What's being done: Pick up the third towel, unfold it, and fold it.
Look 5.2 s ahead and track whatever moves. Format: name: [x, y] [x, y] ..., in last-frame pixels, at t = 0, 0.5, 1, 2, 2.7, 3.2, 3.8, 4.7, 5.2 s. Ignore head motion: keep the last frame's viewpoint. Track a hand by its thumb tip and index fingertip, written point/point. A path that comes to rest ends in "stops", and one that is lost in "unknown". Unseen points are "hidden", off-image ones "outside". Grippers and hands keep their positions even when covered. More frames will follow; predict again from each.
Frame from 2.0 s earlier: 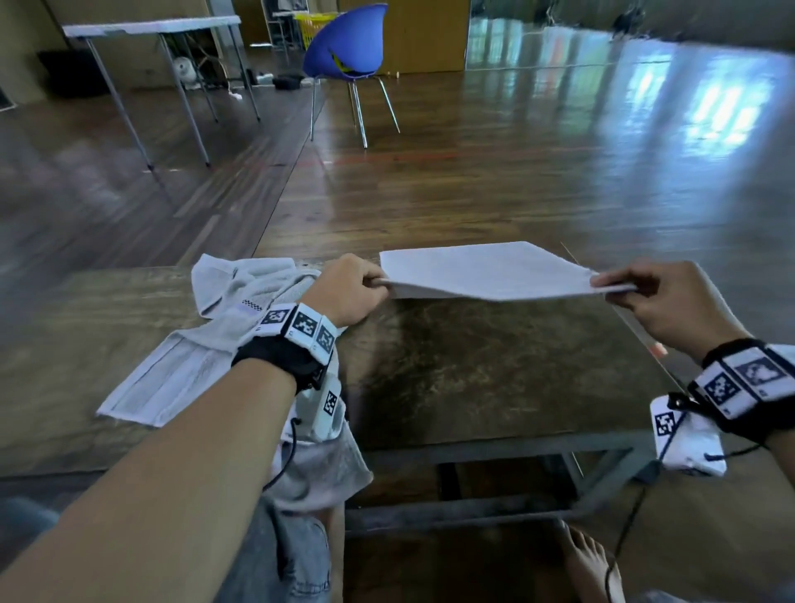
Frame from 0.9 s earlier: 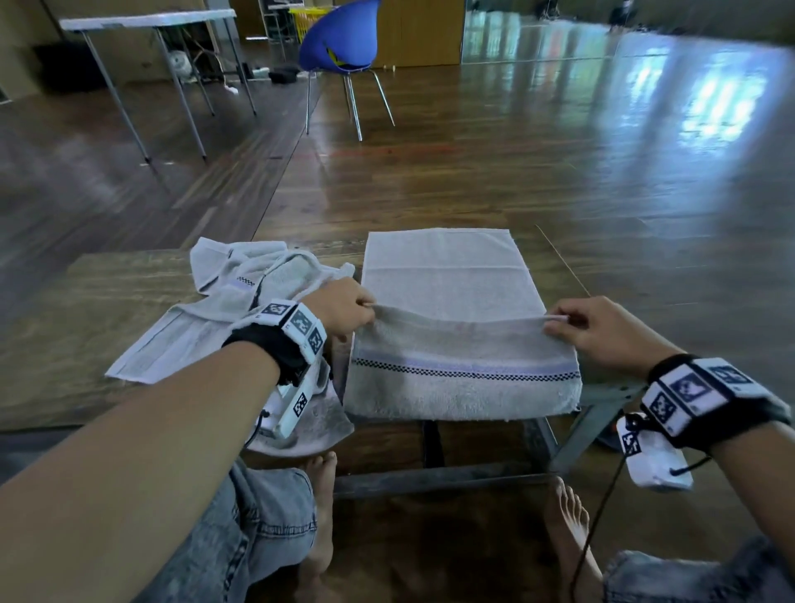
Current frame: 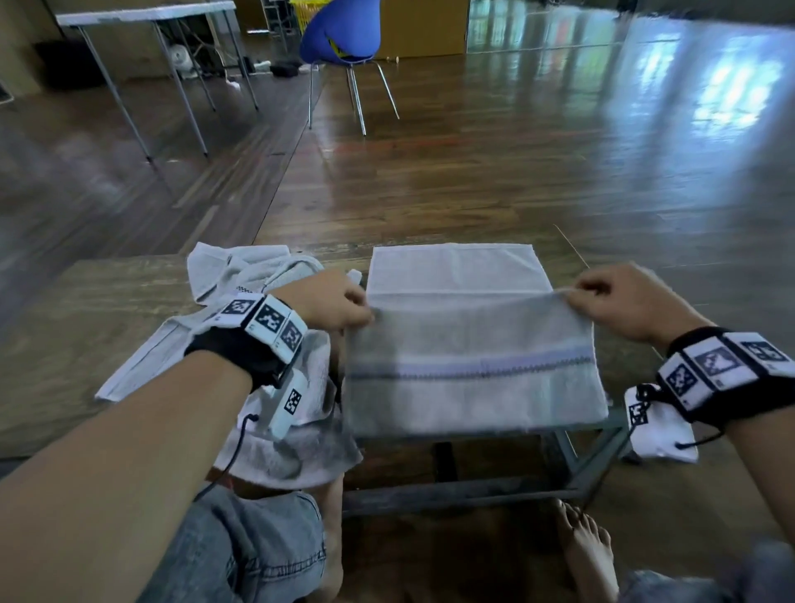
light grey towel with checkered stripe: [467, 342] [466, 336] [459, 332] [465, 371] [465, 370] [468, 376] [470, 369] [476, 305] [488, 337]
left hand: [372, 316]/[360, 326] [389, 334]/[379, 341] [381, 304]/[373, 310] [373, 302]/[369, 308] [374, 299]/[367, 295] [371, 309]/[371, 306] [372, 294]/[372, 297] [377, 348]/[374, 340] [388, 313]/[380, 317]
right hand: [566, 295]/[578, 315] [544, 337]/[551, 348] [533, 304]/[531, 315] [529, 298]/[536, 301] [553, 285]/[549, 286] [554, 296]/[547, 298] [557, 283]/[556, 287] [593, 354]/[593, 354] [590, 316]/[591, 322]

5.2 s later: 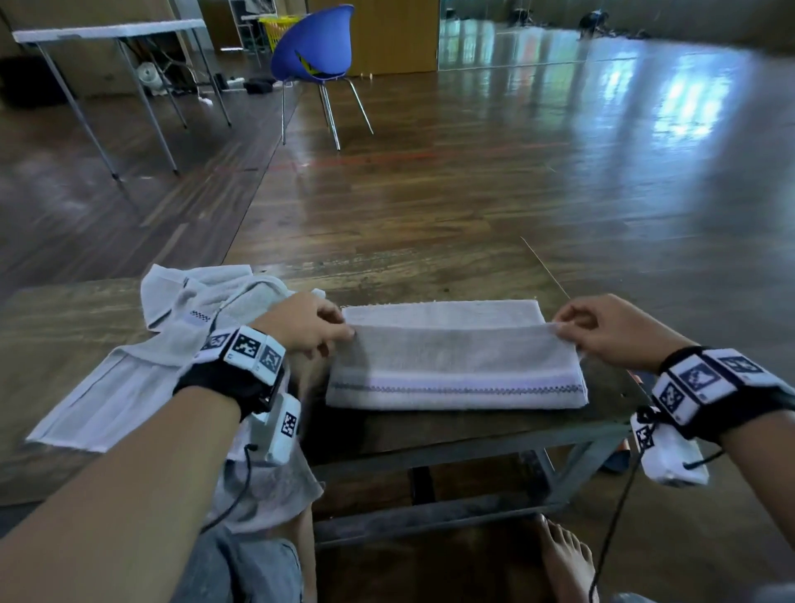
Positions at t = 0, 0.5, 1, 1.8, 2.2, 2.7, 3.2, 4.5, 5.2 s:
light grey towel with checkered stripe: [452, 356] [445, 345] [439, 372] [432, 242] [434, 320] [435, 319] [442, 335] [444, 337] [444, 348]
left hand: [349, 335]/[341, 339] [349, 317]/[341, 331] [339, 338]/[332, 337] [316, 247]/[319, 232] [340, 339]/[313, 341] [341, 345]/[323, 304] [344, 330]/[332, 333] [345, 347]/[331, 339] [441, 370]/[436, 325]
right hand: [553, 330]/[554, 336] [514, 302]/[519, 309] [520, 322]/[530, 327] [549, 235]/[553, 228] [544, 331]/[555, 342] [531, 337]/[552, 354] [550, 317]/[558, 319] [551, 343]/[563, 331] [455, 366]/[438, 329]

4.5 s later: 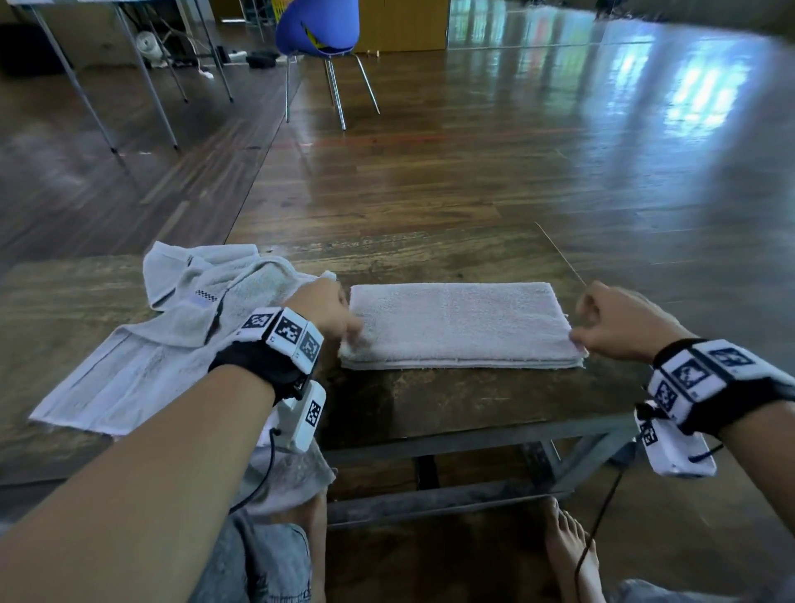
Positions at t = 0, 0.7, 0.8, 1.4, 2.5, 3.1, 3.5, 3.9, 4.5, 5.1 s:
light grey towel with checkered stripe: [460, 324] [459, 335] [458, 336] [459, 335] [465, 346] [466, 351] [458, 346] stops
left hand: [357, 332]/[343, 323] [457, 358]/[451, 312] [453, 362]/[448, 314] [440, 372]/[408, 312] [410, 386]/[416, 365] [430, 329]/[403, 335] [417, 313]/[408, 307] [443, 340]/[434, 318] [446, 342]/[436, 307] [435, 346]/[419, 308]
right hand: [571, 333]/[583, 322] [470, 354]/[453, 316] [472, 358]/[459, 316] [511, 338]/[516, 308] [497, 325]/[498, 346] [510, 333]/[518, 339] [500, 334]/[509, 325] [495, 313]/[503, 311] [453, 348]/[478, 305] [457, 356]/[497, 312]

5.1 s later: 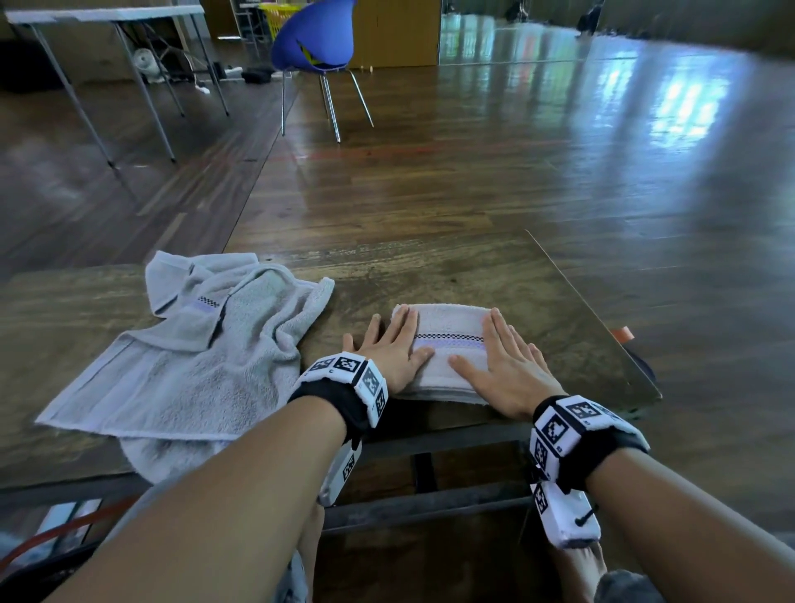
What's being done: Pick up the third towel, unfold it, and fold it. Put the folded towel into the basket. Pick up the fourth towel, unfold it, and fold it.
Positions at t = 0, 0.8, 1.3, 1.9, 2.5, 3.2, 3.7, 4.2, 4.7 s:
light grey towel with checkered stripe: [447, 352] [434, 356] [357, 286] outside outside outside hidden hidden hidden
light grey towel with checkered stripe: [201, 358] [201, 358] [201, 358] [201, 358] [201, 358] [201, 358] [201, 358] [295, 288] [394, 333]
left hand: [430, 346]/[415, 311] [429, 321]/[406, 327] [296, 237]/[306, 268] outside outside outside [199, 444]/[193, 402] [246, 185]/[258, 184] [414, 247]/[410, 238]
right hand: [452, 356]/[489, 314] [445, 345]/[482, 317] [418, 272]/[471, 229] outside outside outside [127, 329]/[161, 347] [250, 335]/[288, 284] [417, 292]/[404, 306]

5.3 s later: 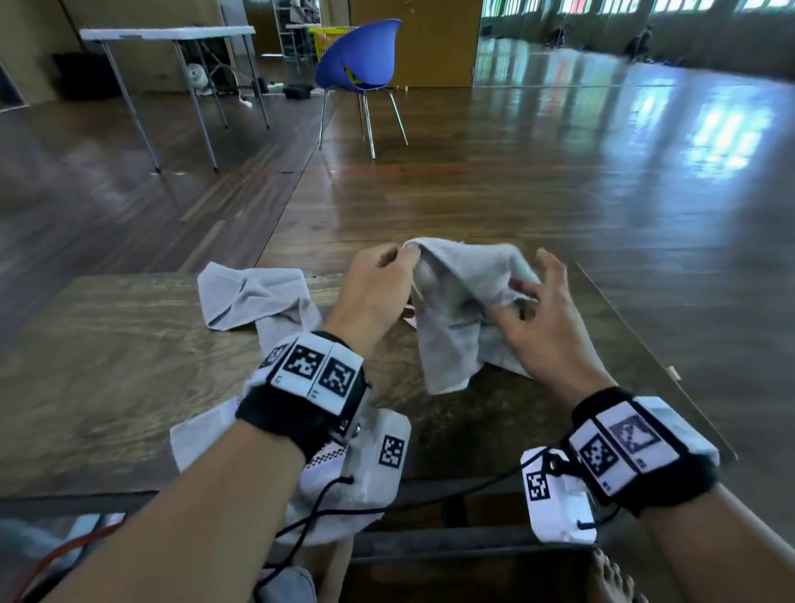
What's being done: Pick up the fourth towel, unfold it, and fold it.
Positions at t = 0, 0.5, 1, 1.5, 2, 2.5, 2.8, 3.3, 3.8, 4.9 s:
light grey towel with checkered stripe: [466, 311] [499, 363] [513, 351] [520, 347] [487, 409] [522, 357] [530, 347] [535, 381] [538, 374] [488, 370]
left hand: [415, 246]/[415, 277] [533, 325]/[519, 309] [490, 293]/[496, 302] [454, 279]/[454, 288] [463, 324]/[451, 324] [422, 309]/[390, 326] [396, 253]/[393, 263] [524, 326]/[517, 299] [469, 343]/[440, 340] [416, 360]/[384, 375]
right hand: [488, 303]/[529, 247] [522, 336]/[516, 324] [513, 333]/[524, 283] [541, 310]/[538, 308] [427, 368]/[434, 308] [577, 281]/[569, 286] [616, 283]/[610, 282] [535, 318]/[536, 316] [570, 298]/[568, 306] [549, 375]/[552, 381]

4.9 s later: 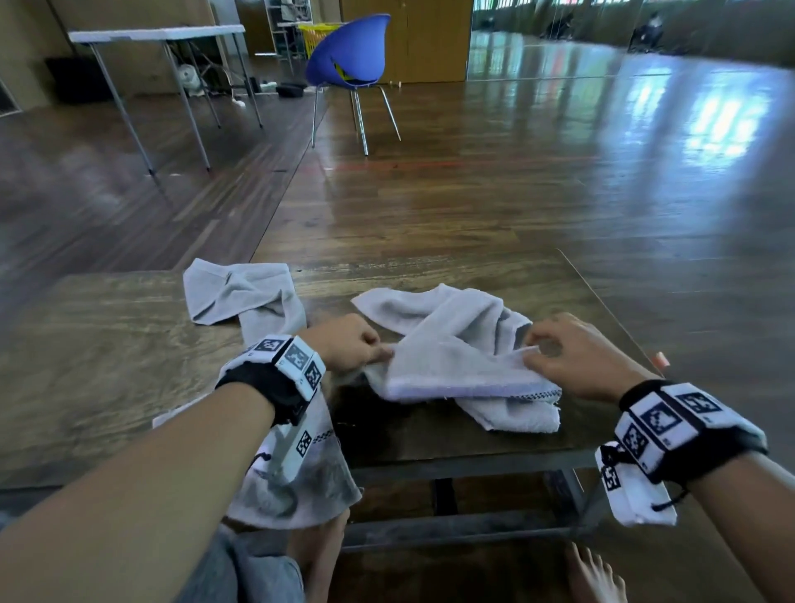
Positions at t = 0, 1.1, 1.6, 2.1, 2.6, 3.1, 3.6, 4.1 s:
light grey towel with checkered stripe: [462, 354] [462, 394] [430, 216] [427, 216] [433, 278] [451, 375] [466, 373] [464, 367]
left hand: [394, 347]/[363, 363] [423, 355]/[419, 353] [345, 203]/[341, 202] [353, 196]/[347, 198] [368, 306]/[358, 301] [377, 435]/[357, 436] [469, 345]/[468, 326] [480, 347]/[478, 319]
right hand: [524, 359]/[526, 364] [470, 355]/[476, 361] [543, 170]/[539, 172] [534, 195]/[536, 192] [531, 286]/[530, 286] [551, 422]/[570, 436] [505, 340]/[509, 326] [489, 315]/[481, 306]

